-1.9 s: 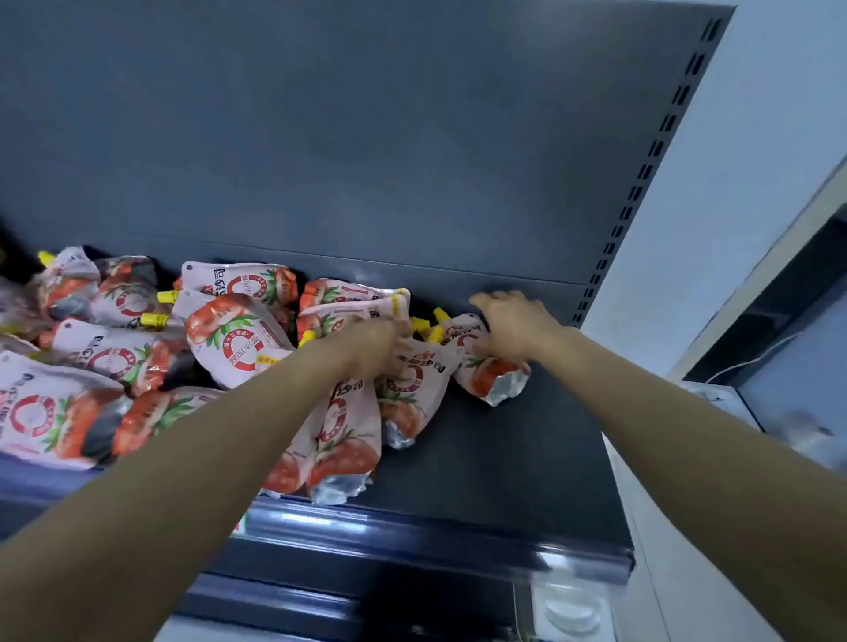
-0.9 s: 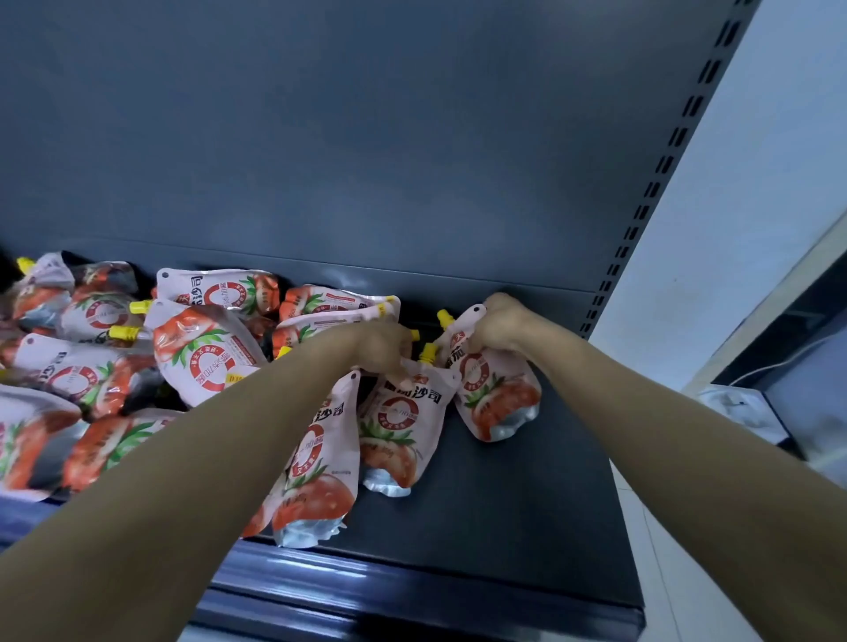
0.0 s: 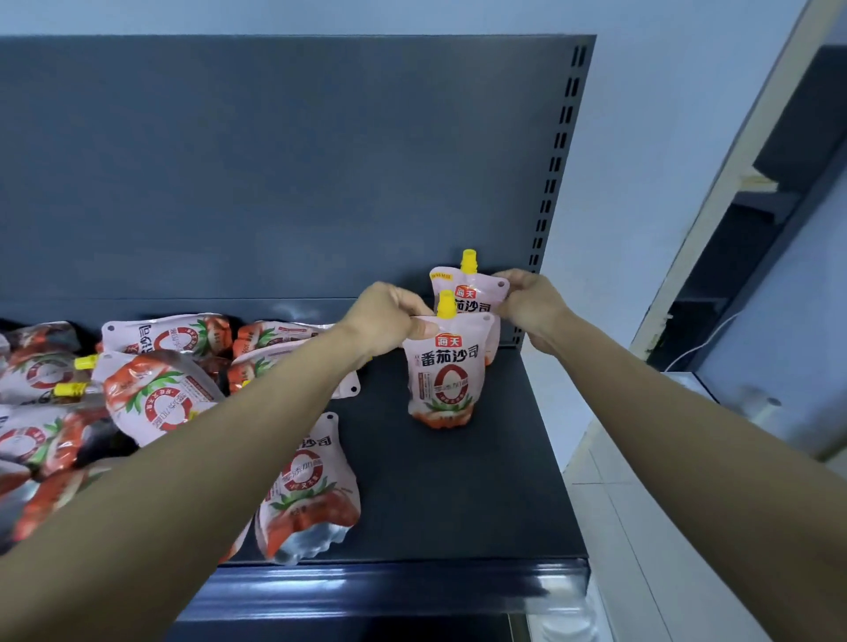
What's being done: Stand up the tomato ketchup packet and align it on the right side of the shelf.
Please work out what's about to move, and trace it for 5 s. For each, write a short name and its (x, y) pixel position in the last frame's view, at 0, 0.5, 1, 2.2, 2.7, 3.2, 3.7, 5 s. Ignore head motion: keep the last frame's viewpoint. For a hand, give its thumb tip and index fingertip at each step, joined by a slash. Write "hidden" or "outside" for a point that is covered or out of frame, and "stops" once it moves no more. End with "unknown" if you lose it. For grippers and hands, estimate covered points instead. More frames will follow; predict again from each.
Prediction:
pink ketchup pouch with yellow cap: (447, 368) (472, 373) (471, 344) stops
pink ketchup pouch with yellow cap: (307, 490) (307, 490) (307, 490) (356, 482) (469, 425) (459, 387) stops
pink ketchup pouch with yellow cap: (214, 512) (214, 512) (214, 512) (218, 482) (376, 500) (503, 509) (310, 521) (310, 521)
pink ketchup pouch with yellow cap: (271, 364) (271, 364) (271, 364) (271, 364) (271, 364) (271, 364) (271, 364) (256, 377)
left hand: (432, 332)/(437, 329) (454, 330)/(463, 326) (262, 377)/(268, 348) (272, 421)/(253, 403) (382, 430)/(369, 426) (487, 441)/(489, 441) (350, 302)/(334, 206) (204, 430)/(232, 375)
right hand: (493, 304)/(482, 286) (525, 271)/(507, 249) (332, 338)/(328, 313) (357, 425)/(352, 410) (500, 391)/(496, 378) (574, 379)/(533, 344) (405, 280)/(416, 189) (284, 384)/(344, 361)

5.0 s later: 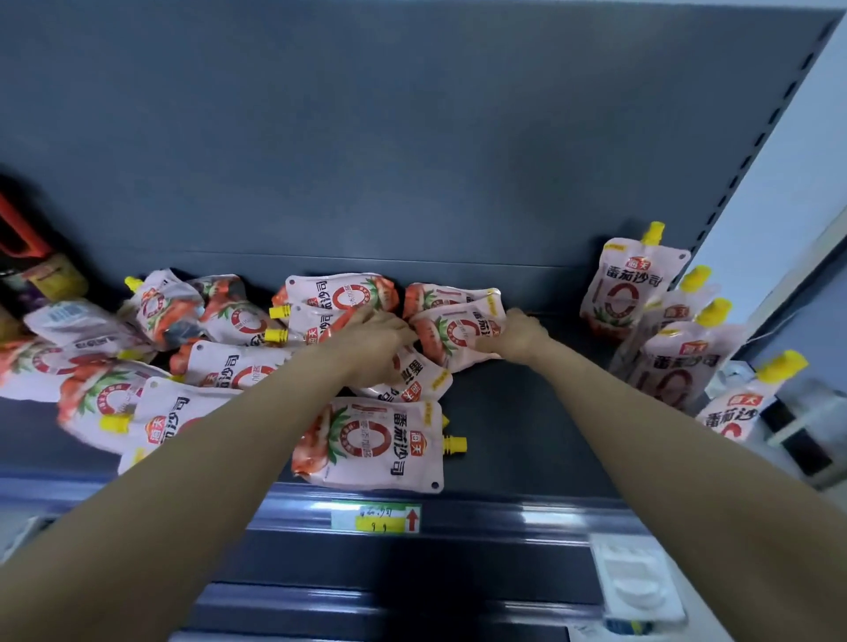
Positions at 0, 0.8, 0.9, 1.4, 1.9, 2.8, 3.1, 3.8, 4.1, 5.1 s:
pink ketchup pouch with yellow cap: (458, 332) (493, 301) (510, 304) (547, 304) (550, 284) stops
pink ketchup pouch with yellow cap: (404, 377) (405, 358) (412, 357) (491, 339) (515, 351) (520, 370) stops
pink ketchup pouch with yellow cap: (371, 445) (371, 445) (371, 445) (371, 445) (371, 445) (371, 445) (371, 445) (371, 445) (381, 439) (343, 391)
pink ketchup pouch with yellow cap: (447, 298) (447, 298) (447, 298) (447, 298) (447, 298) (447, 298) (447, 298) (447, 298) (447, 298) (429, 306)
left hand: (406, 378)/(419, 331) (416, 356)/(416, 338) (423, 346)/(426, 332) (480, 313)/(470, 314) (504, 323)/(492, 332) (374, 192)/(355, 104) (332, 205)/(305, 108) (405, 444)/(418, 371) (408, 432)/(405, 412) (322, 354)/(333, 327)
right hand: (464, 342)/(505, 325) (505, 270)/(513, 260) (519, 262)/(522, 255) (552, 258)/(548, 251) (544, 230)/(543, 234) (433, 164)/(462, 82) (373, 195)/(398, 112) (455, 304)/(462, 246) (453, 309)/(458, 254) (423, 292)/(486, 298)

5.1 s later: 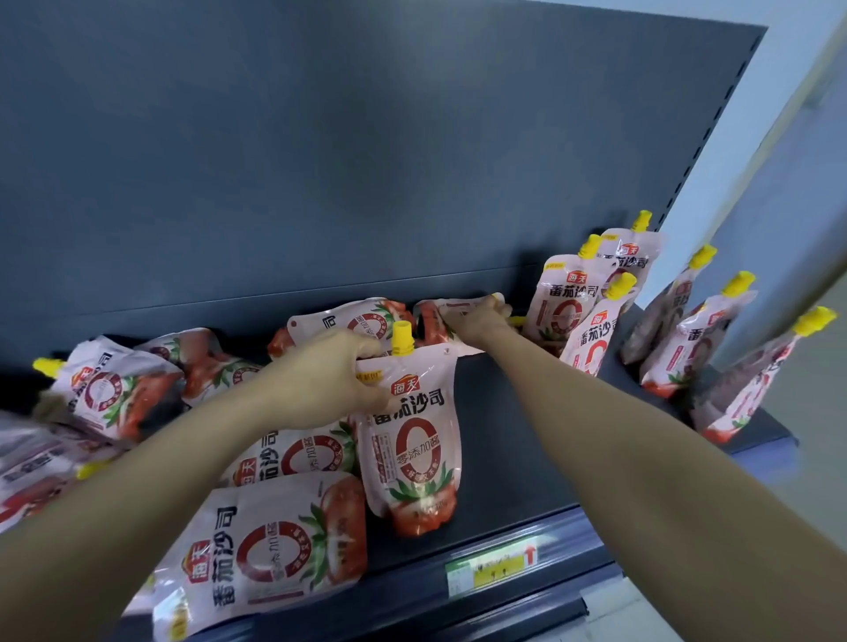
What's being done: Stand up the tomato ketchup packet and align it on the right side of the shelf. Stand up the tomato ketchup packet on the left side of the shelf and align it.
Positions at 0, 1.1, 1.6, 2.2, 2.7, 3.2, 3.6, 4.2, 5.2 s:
pink ketchup pouch with yellow cap: (410, 437) (434, 433) (491, 441) (590, 433) (652, 415) (631, 410) (628, 412) (624, 426) (624, 426)
pink ketchup pouch with yellow cap: (450, 322) (476, 287) (648, 353) (759, 409) outside outside outside outside hidden
left hand: (402, 403)/(390, 368) (441, 396)/(417, 387) (507, 416)/(477, 401) (614, 409)/(595, 406) (672, 394)/(690, 389) (637, 381)/(664, 371) (633, 384)/(649, 388) (658, 291)/(629, 244) (280, 363)/(242, 300)
right hand: (438, 308)/(495, 303) (473, 231)/(483, 247) (568, 270)/(557, 260) (636, 339)/(629, 320) (709, 283)/(681, 279) (697, 258)/(671, 258) (695, 255)/(671, 254) (690, 224)/(663, 191) (342, 313)/(300, 300)

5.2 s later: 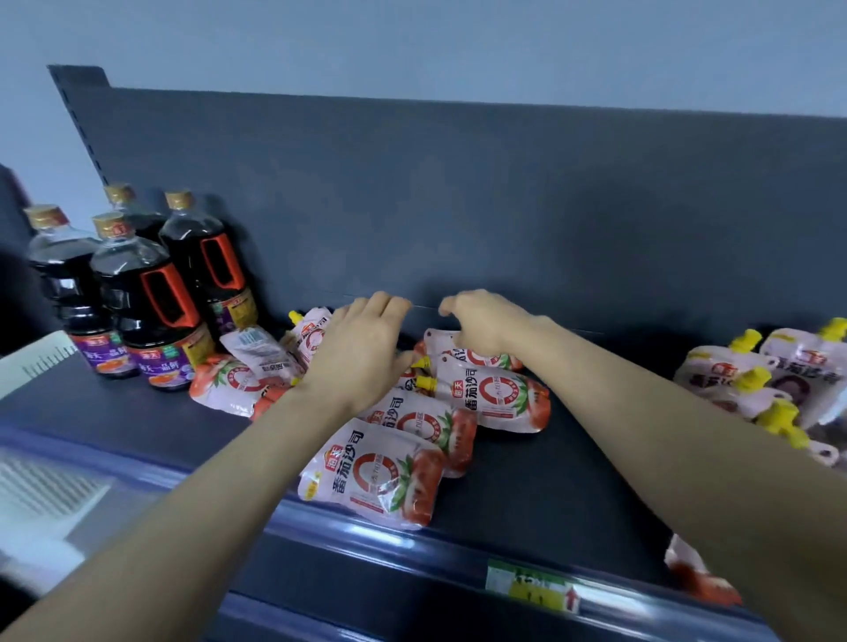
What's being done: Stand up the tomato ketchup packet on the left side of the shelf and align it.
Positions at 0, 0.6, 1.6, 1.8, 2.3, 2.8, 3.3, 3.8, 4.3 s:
pink ketchup pouch with yellow cap: (470, 352) (475, 358) (545, 326) (553, 331) (548, 326) stops
pink ketchup pouch with yellow cap: (490, 394) (490, 394) (526, 378) (529, 376) (541, 376) (543, 380) (542, 388) stops
left hand: (418, 346)/(409, 300) (422, 382)/(411, 359) (504, 352)/(496, 345) (528, 344)/(523, 339) (556, 339)/(542, 343) (571, 352)/(551, 326) (544, 257)/(536, 204) (460, 270)/(453, 207) (361, 393)/(357, 369)
right hand: (471, 330)/(446, 314) (445, 343)/(432, 347) (580, 294)/(577, 300) (592, 300)/(582, 310) (610, 290)/(596, 299) (583, 256)/(580, 255) (576, 212)/(578, 189) (488, 248)/(499, 224) (471, 365)/(469, 367)

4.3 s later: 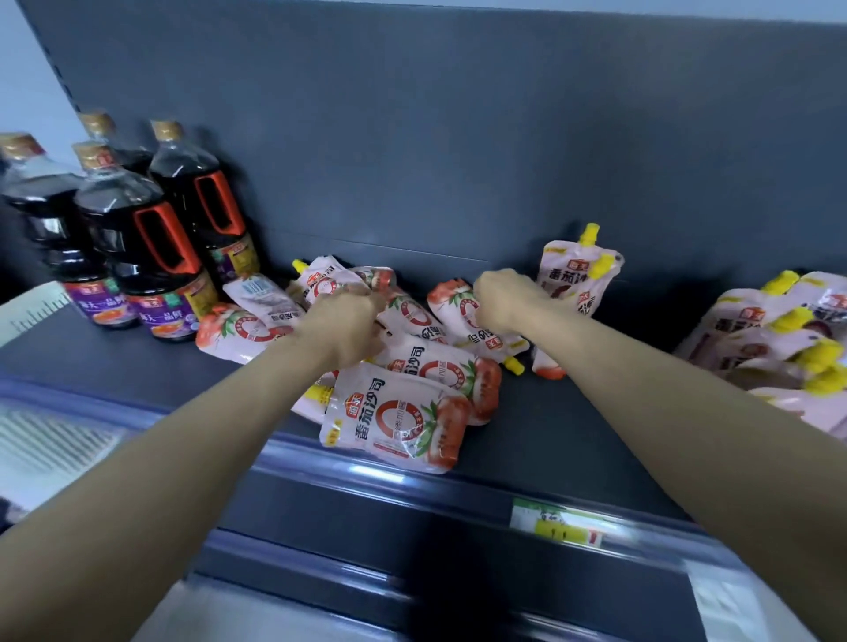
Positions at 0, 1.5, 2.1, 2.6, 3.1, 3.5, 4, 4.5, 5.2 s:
pink ketchup pouch with yellow cap: (472, 320) (449, 302) (493, 269) (589, 328) (572, 352) (609, 357) (588, 347) stops
pink ketchup pouch with yellow cap: (443, 372) (446, 372) (450, 353) (482, 365) (502, 373) (560, 391) (561, 402) stops
left hand: (380, 340)/(375, 316) (389, 344)/(388, 337) (428, 308)/(431, 312) (498, 316)/(498, 318) (511, 348)/(511, 342) (577, 361)/(574, 357) (552, 295)/(548, 261) (428, 243)/(419, 165) (379, 345)/(396, 301)
right hand: (494, 311)/(494, 312) (468, 314)/(471, 307) (500, 201)/(490, 202) (579, 255)/(565, 252) (598, 318)/(608, 306) (636, 318)/(659, 316) (597, 239)/(598, 210) (485, 194)/(489, 128) (436, 310)/(447, 295)

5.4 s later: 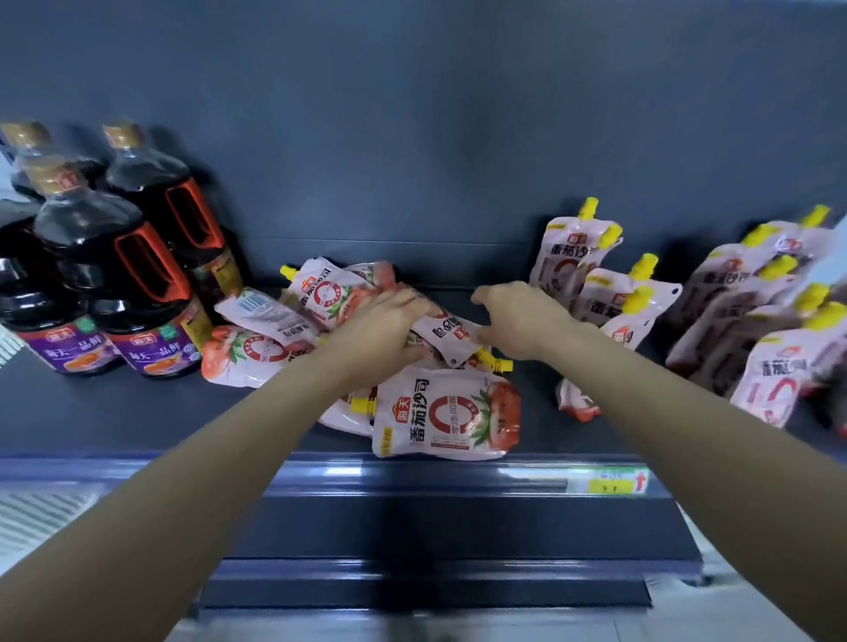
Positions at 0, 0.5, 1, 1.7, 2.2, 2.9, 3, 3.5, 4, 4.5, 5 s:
pink ketchup pouch with yellow cap: (447, 334) (447, 334) (432, 318) (441, 301) (478, 274) (491, 276) (489, 278) (479, 280) (468, 265) stops
pink ketchup pouch with yellow cap: (446, 414) (446, 414) (440, 415) (383, 354) (388, 331) (399, 347) (400, 348) (408, 342) (437, 346) (414, 339) (378, 332)
left hand: (431, 346)/(440, 303) (438, 379)/(437, 339) (446, 404)/(432, 386) (392, 347)/(376, 331) (385, 283)/(391, 282) (382, 332)/(380, 316) (356, 331)/(364, 313) (370, 316)/(364, 309) (439, 305)/(438, 294) (416, 312)/(400, 308) (371, 313)/(353, 309)
right hand: (479, 327)/(479, 306) (457, 344)/(474, 334) (481, 364)/(488, 346) (494, 304)/(488, 297) (472, 208)/(482, 220) (500, 236)/(497, 218) (497, 237)/(499, 221) (498, 235)/(493, 233) (511, 223)/(495, 216) (492, 242)/(502, 234) (450, 373)/(485, 352)

